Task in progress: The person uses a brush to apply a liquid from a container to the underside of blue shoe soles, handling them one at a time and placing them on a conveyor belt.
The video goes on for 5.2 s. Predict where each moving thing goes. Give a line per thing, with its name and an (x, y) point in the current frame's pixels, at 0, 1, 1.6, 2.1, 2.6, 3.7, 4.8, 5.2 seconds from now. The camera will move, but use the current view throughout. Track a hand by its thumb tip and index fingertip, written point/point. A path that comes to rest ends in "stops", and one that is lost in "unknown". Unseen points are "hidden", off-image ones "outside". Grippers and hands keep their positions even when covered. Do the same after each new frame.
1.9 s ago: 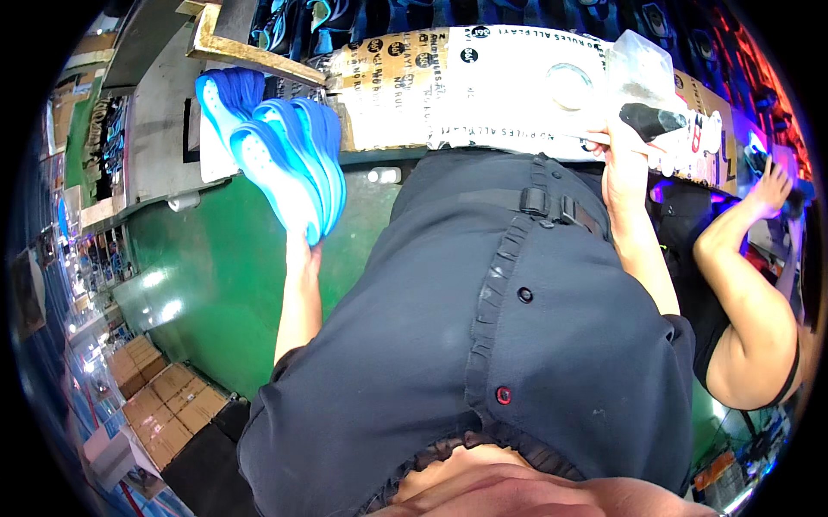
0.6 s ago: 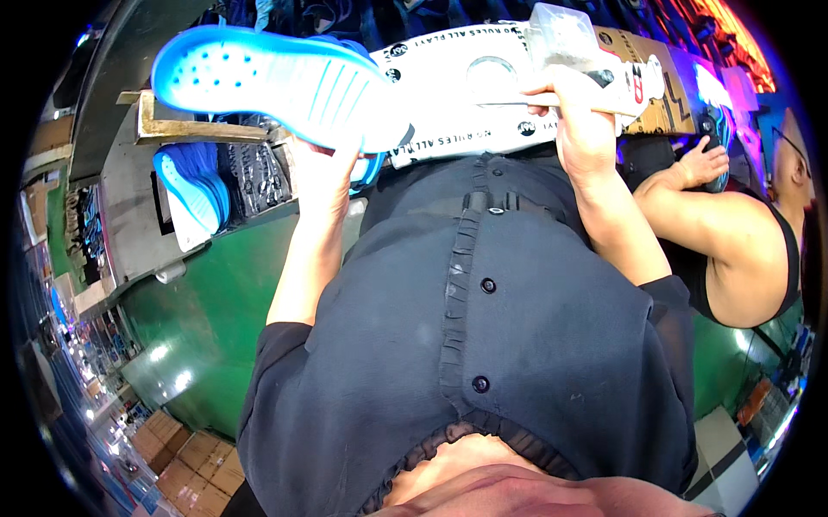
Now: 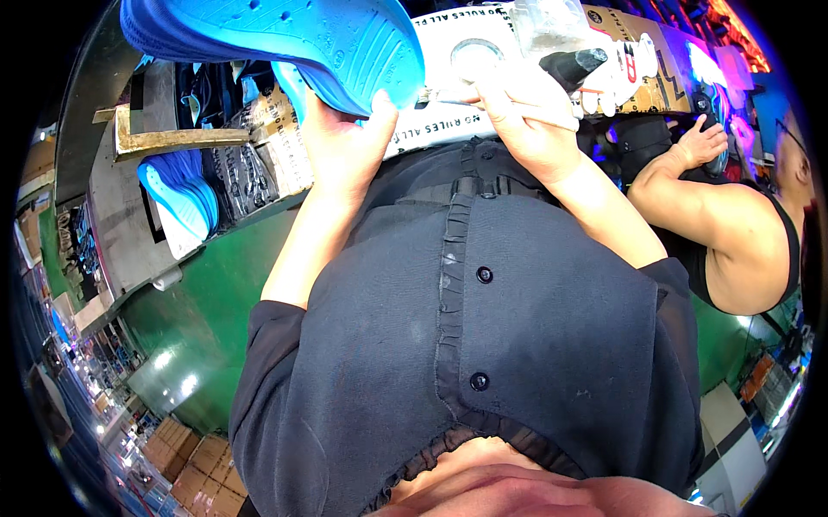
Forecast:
wooden-handled brush: (502, 105) (514, 108) (504, 111) (565, 106) (584, 116) hidden hidden hidden
stack of blue shoe soles: (291, 36) (320, 47) (290, 57) outside hidden hidden hidden hidden
stack of blue shoe soles: (176, 194) (176, 194) (176, 194) (176, 194) (176, 194) (176, 194) (261, 218) (266, 147)
stack of blue shoe soles: hidden hidden hidden hidden hidden (200, 192) (275, 210) (275, 146)
left hand: (388, 94)/(351, 64) (391, 93)/(354, 63) (393, 96)/(363, 68) (241, 22)/(174, 2) unknown
right hand: (487, 90)/(477, 92) (491, 93)/(482, 93) (488, 92)/(476, 99) (552, 85)/(535, 86) (600, 96)/(567, 104) (709, 34)/(702, 20) (728, 65)/(714, 47) (733, 86)/(717, 69)

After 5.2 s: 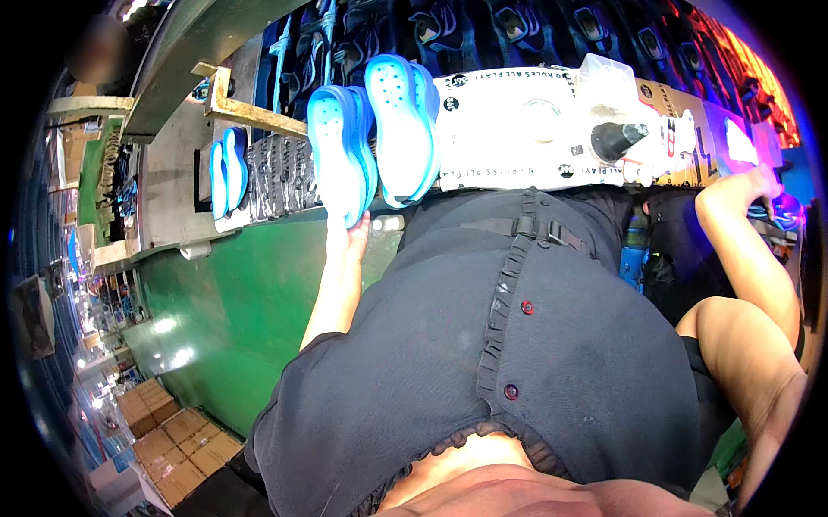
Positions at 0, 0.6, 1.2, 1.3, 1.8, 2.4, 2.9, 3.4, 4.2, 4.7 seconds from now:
wooden-handled brush: hidden (644, 146) (581, 132) (579, 132) (578, 132) (593, 156) (576, 157) (574, 156) (567, 159) (568, 162)
stack of blue shoe soles: (339, 153) (337, 146) (337, 146) (337, 146) (351, 143) (393, 51) (407, 51) (422, 63) (419, 69) (414, 67)
left hand: (341, 207)/(343, 202) (321, 181)/(314, 183) (325, 174)/(317, 172) (324, 169)/(319, 164) (334, 175)/(346, 159) (465, 120)/(438, 87) (471, 126)/(456, 91) (479, 133)/(464, 104) (480, 134)/(465, 109) (472, 131)/(453, 97)
right hand: (745, 160)/(736, 145) (698, 145)/(677, 108) (559, 126)/(560, 122) (555, 126)/(556, 126) (562, 125)/(558, 121) (593, 140)/(576, 135) (574, 144)/(567, 138) (574, 139)/(564, 140) (563, 150)/(558, 149) (566, 148)/(557, 146)

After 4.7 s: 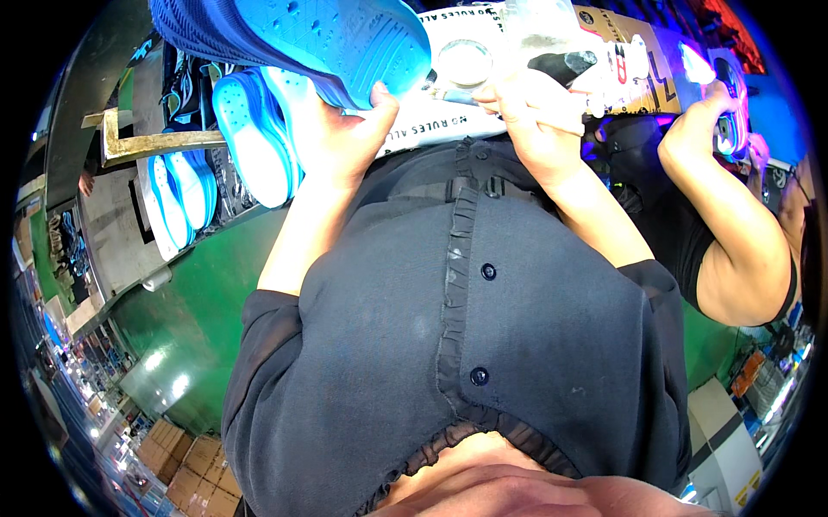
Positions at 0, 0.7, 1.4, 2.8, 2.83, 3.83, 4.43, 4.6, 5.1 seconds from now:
wooden-handled brush: (505, 107) (516, 97) (559, 113) (506, 63) (505, 63) (517, 67) (504, 99) (493, 101) (492, 102)
stack of blue shoe soles: (290, 106) (290, 106) (290, 106) (290, 106) (290, 106) (309, 78) (290, 21) (297, 19) (292, 29)
right hand: (500, 91)/(488, 89) (517, 81)/(508, 78) (565, 94)/(546, 104) (492, 56)/(488, 58) (488, 57)/(485, 58) (500, 57)/(492, 58) (494, 86)/(482, 84) (483, 89)/(475, 86) (485, 90)/(476, 88)

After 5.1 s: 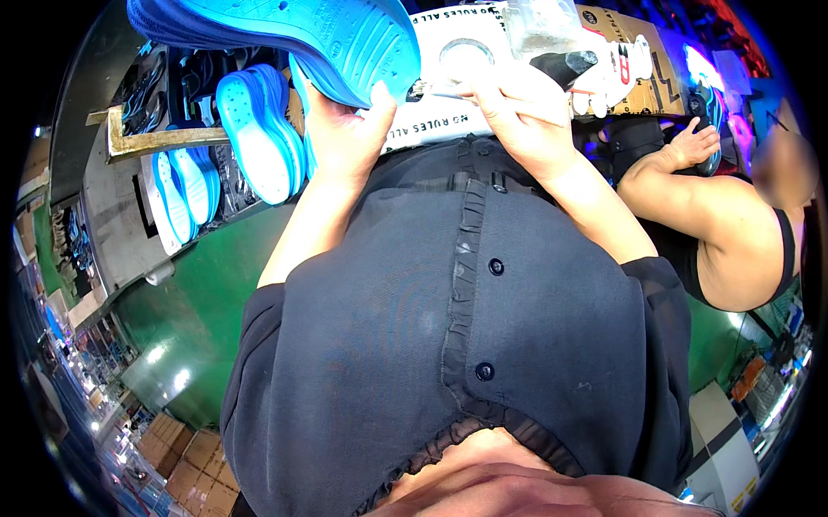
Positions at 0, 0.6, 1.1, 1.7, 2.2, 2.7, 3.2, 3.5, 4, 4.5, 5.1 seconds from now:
wooden-handled brush: (492, 100) (497, 97) (492, 104) (493, 104) (496, 99) (561, 114) (566, 117) (578, 118) (529, 94) (532, 91) (520, 107)
stack of blue shoe soles: (291, 31) (294, 33) (279, 41) (260, 46) (303, 30) outside hidden hidden hidden hidden hidden
stack of blue shoe soles: (260, 134) (260, 134) (260, 134) (260, 134) (260, 134) (260, 134) (260, 134) (260, 134) (260, 134) (230, 121) (336, 24)
left hand: (391, 88)/(343, 56) (391, 90)/(346, 58) (391, 91)/(353, 62) (391, 90)/(355, 63) (397, 87)/(344, 52) (305, 47)/(224, 9) unknown
right hand: (485, 88)/(475, 86) (488, 93)/(484, 91) (484, 99)/(479, 98) (488, 96)/(480, 96) (491, 93)/(484, 88) (548, 87)/(533, 88) (571, 100)/(553, 108) (579, 98)/(562, 105) (523, 77)/(509, 91) (536, 70)/(515, 81) (513, 91)/(500, 91)

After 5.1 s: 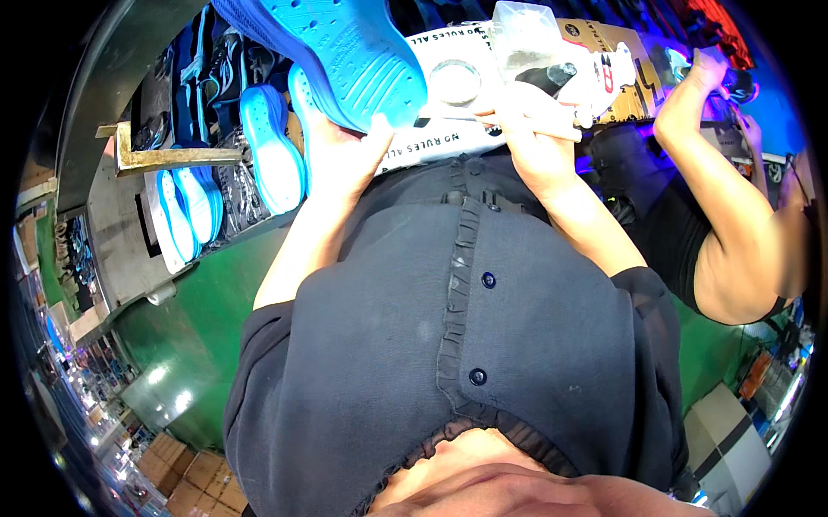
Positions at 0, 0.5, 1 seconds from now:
stack of blue shoe soles: (330, 52) (347, 61) (355, 68)

